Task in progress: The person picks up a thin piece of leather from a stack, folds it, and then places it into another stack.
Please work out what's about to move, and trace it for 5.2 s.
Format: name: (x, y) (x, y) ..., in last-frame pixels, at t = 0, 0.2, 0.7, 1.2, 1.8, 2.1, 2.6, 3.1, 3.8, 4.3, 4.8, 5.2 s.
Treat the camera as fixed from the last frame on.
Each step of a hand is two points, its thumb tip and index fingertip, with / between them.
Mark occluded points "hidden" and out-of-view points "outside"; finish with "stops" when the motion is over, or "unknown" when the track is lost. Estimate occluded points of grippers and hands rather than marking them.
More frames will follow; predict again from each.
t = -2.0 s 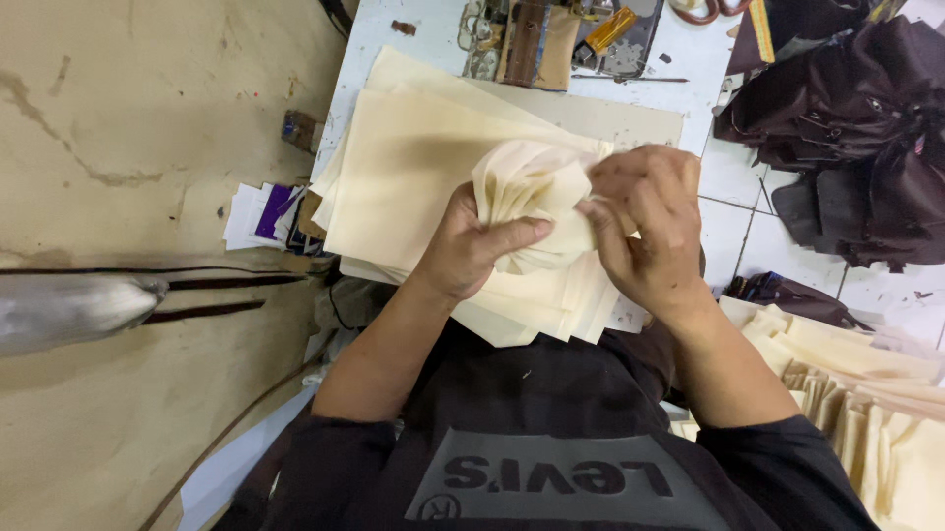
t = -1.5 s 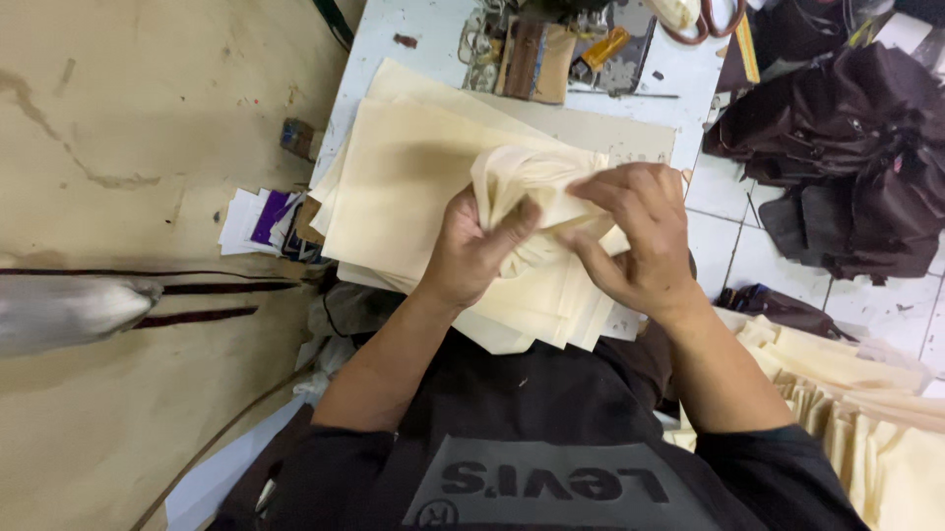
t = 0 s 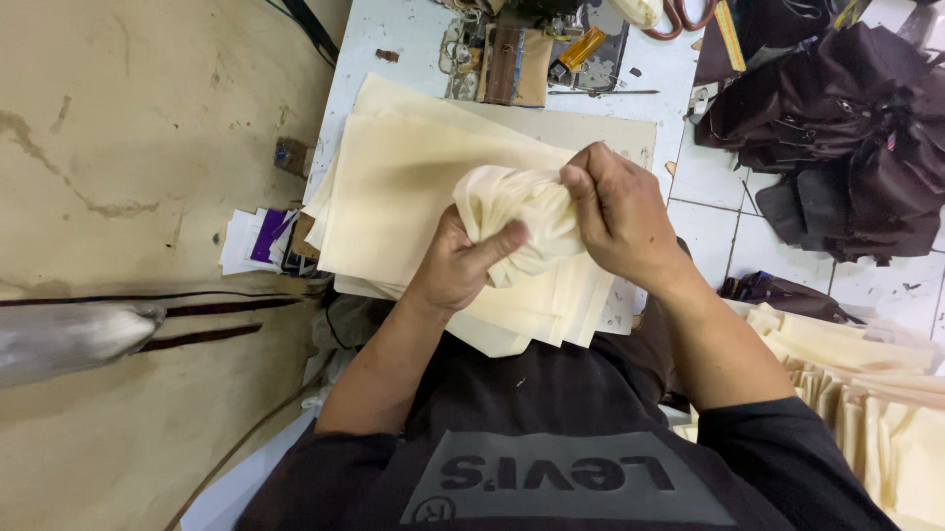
cream thin leather pouch: (523, 215) (522, 211) (523, 204) (523, 208) (520, 214) (516, 213) (513, 212) (522, 216) (507, 214) (509, 216) (505, 207) (498, 206)
left hand: (530, 222)/(532, 191) (517, 203)/(525, 173) (517, 195)/(522, 160) (528, 214)/(524, 169) (511, 209)/(507, 161) (508, 196)/(502, 152) (525, 210)/(512, 163) (541, 245)/(533, 182) (536, 242)/(528, 190) (532, 242)/(519, 183) (518, 226)/(509, 174) (510, 223)/(497, 170)
right hand: (571, 165)/(574, 186) (571, 167)/(575, 187) (569, 186)/(566, 196) (570, 178)/(563, 193) (579, 174)/(569, 191) (581, 173)/(571, 188) (575, 179)/(568, 175) (587, 186)/(579, 205) (571, 211)/(567, 220) (573, 198)/(564, 205) (626, 191)/(595, 181) (667, 166)/(649, 185)

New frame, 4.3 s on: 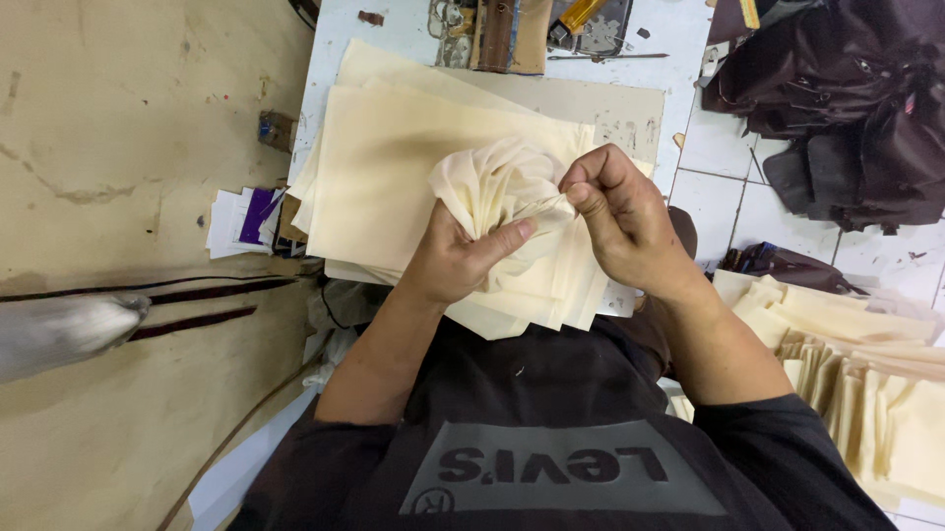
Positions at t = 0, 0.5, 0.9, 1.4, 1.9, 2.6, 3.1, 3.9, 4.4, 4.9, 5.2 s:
cream thin leather pouch: (505, 198) (501, 188) (494, 187) (514, 164) (502, 194) (516, 161) (509, 113) (531, 148) (540, 159) (563, 163) (568, 167)
left hand: (530, 225)/(516, 161) (515, 208)/(505, 152) (506, 206)/(491, 147) (492, 188)/(495, 166) (442, 292)/(408, 238) (371, 154)/(375, 147) (381, 142)/(407, 135) (395, 159)/(265, 79) (411, 218)/(406, 208) (429, 180)/(432, 171) (434, 170)/(438, 162)
right hand: (574, 178)/(565, 186) (634, 171)/(599, 159) (678, 142)/(658, 162) (632, 154)/(619, 161) (627, 214)/(629, 175) (717, 83)/(731, 115) (633, 52)/(637, 19) (705, 100)/(699, 113) (666, 138)/(656, 161) (721, 141)/(683, 161) (703, 135)/(696, 175)

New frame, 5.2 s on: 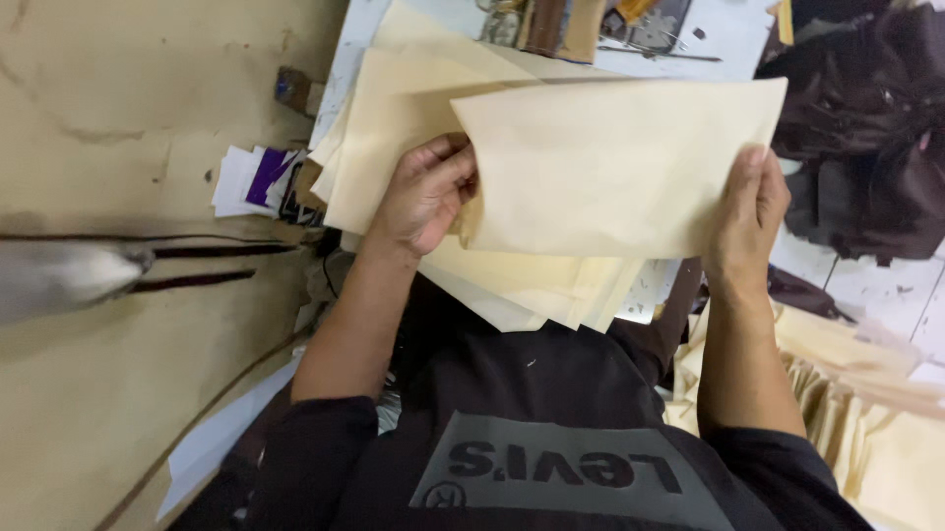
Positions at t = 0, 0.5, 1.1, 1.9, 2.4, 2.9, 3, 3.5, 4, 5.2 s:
cream thin leather pouch: (614, 168) (618, 187) (588, 188) (603, 204) (580, 208) (578, 200) (584, 193) (579, 200) (588, 189) (837, 307)
left hand: (475, 154)/(479, 146) (509, 195)/(506, 194) (458, 173)/(454, 127) (480, 248)/(467, 234) (424, 229)/(428, 247) (426, 245)/(429, 236) (446, 262)/(439, 250) (549, 219)/(546, 151) (524, 201)/(492, 132) (742, 245)/(736, 234)
right hand: (759, 152)/(743, 192) (746, 154)/(734, 192) (731, 165)/(727, 196) (734, 202)/(730, 227) (723, 196)/(724, 233) (742, 186)/(730, 215) (750, 179)/(734, 205) (527, 214)/(550, 137) (620, 177)/(661, 117) (838, 294)/(802, 264)

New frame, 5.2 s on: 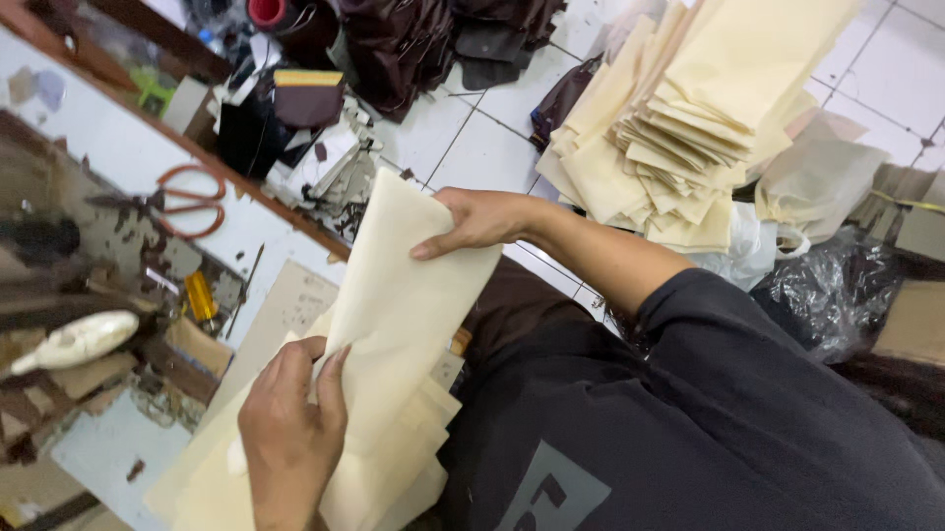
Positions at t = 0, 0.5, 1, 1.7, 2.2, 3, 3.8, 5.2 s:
cream thin leather pouch: (390, 313) (738, 34) (786, 34) (713, 105) stops
cream thin leather pouch: (376, 450) (376, 450) (376, 450) (376, 450) (242, 518) (180, 509) (224, 488) (217, 494)
left hand: (334, 355)/(325, 357) (415, 308)/(362, 264) (349, 369)/(294, 366) (357, 376)/(350, 384) (269, 473)/(265, 469) outside/(218, 530) (297, 512)/(289, 520) (262, 485)/(236, 489)
right hand: (419, 258)/(405, 258) (771, 17)/(729, 11) (769, 73)/(769, 18) (509, 145)/(508, 135) (278, 375)/(282, 379) (253, 383)/(246, 381) (251, 341)/(267, 364) (264, 405)/(257, 413)

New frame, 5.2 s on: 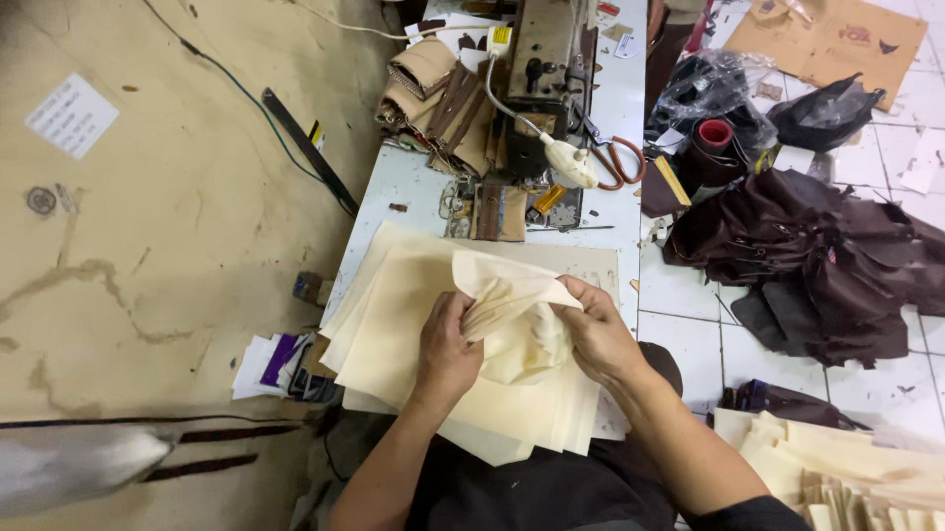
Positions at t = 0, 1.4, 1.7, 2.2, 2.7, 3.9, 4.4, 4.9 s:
cream thin leather pouch: (514, 310) (520, 344) (511, 334) (514, 339) (525, 325) (483, 290) (491, 319) (476, 315)
left hand: (473, 325)/(472, 309) (493, 336)/(489, 317) (488, 319)/(483, 297) (495, 320)/(497, 310) (496, 346)/(507, 320) (496, 313)/(473, 263) (498, 326)/(497, 305) (468, 307)/(480, 286)
right hand: (548, 302)/(541, 299) (559, 308)/(555, 325) (536, 313)/(540, 321) (543, 300)/(541, 318) (540, 266)/(546, 283) (511, 337)/(516, 292) (528, 298)/(535, 305) (509, 332)/(529, 328)

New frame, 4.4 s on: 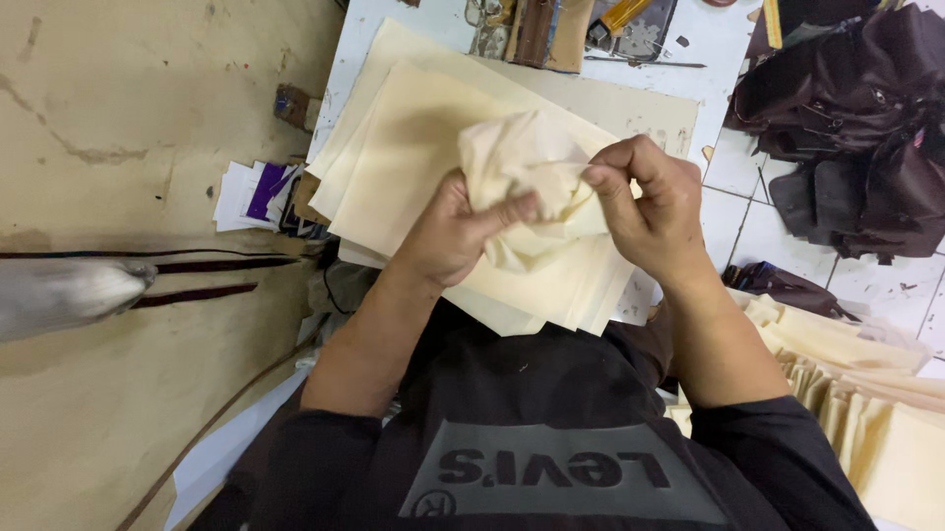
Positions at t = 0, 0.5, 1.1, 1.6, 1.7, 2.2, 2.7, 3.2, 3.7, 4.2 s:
cream thin leather pouch: (532, 186) (514, 179) (504, 182) (494, 178) (494, 177) (497, 190) (489, 181) (541, 150) (521, 145) (552, 164)
left hand: (543, 198)/(544, 168) (508, 169)/(525, 139) (505, 181)/(504, 133) (530, 216)/(518, 154) (530, 219)/(514, 156) (525, 222)/(512, 164) (523, 205)/(508, 148) (497, 208)/(501, 183) (445, 155)/(455, 121) (510, 177)/(524, 142)
right hand: (588, 165)/(595, 175) (556, 208)/(583, 206) (561, 210)/(565, 214) (569, 205)/(561, 192) (559, 206)/(553, 196) (550, 212)/(545, 210) (550, 221)/(544, 199) (617, 155)/(640, 104) (585, 179)/(585, 163) (633, 107)/(645, 78)

